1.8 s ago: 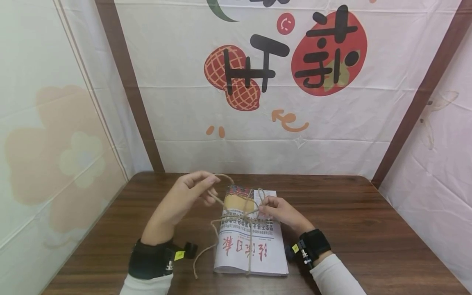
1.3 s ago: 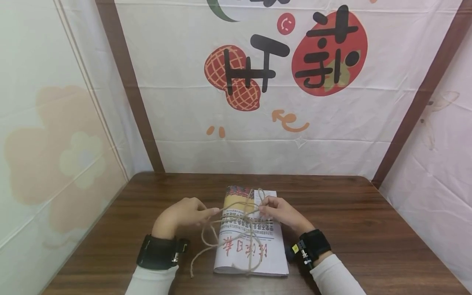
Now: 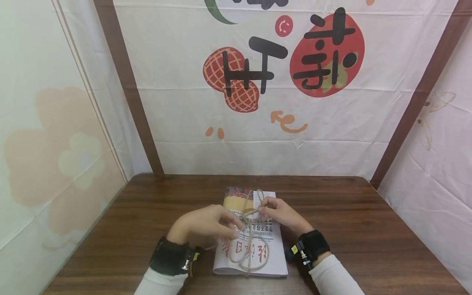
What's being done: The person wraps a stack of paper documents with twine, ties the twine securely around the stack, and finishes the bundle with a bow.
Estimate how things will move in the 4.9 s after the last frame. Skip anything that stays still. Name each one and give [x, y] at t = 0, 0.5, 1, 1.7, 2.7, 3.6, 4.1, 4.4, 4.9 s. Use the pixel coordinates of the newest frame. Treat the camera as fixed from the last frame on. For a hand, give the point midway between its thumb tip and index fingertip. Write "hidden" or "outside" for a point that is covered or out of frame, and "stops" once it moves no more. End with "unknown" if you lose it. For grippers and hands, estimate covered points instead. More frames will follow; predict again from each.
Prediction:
left hand: [229, 233] [222, 224] [231, 209] [238, 211] [230, 210] stops
right hand: [249, 210] [249, 210] [248, 208] [246, 204] [239, 223] [310, 204] [286, 207] [245, 222] [239, 229]

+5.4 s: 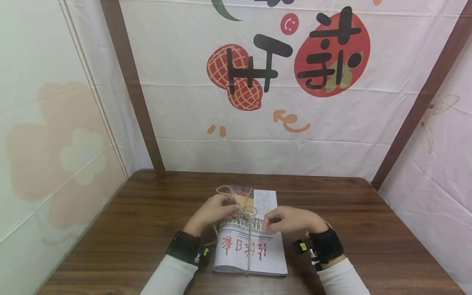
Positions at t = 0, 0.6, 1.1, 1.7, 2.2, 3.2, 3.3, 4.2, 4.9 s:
right hand: [256, 229] [251, 231] [246, 229] [257, 216] [249, 211] [246, 210] [246, 209] [243, 209] [251, 203]

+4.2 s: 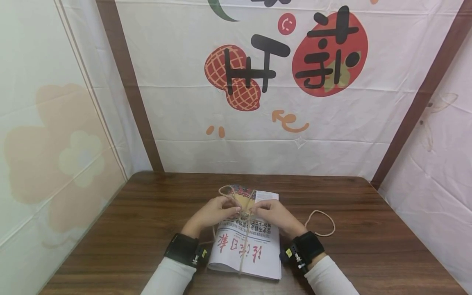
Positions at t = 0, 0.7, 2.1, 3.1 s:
left hand: [230, 208] [224, 208] [198, 209] [195, 215]
right hand: [242, 210] [250, 203] [276, 206] [281, 208]

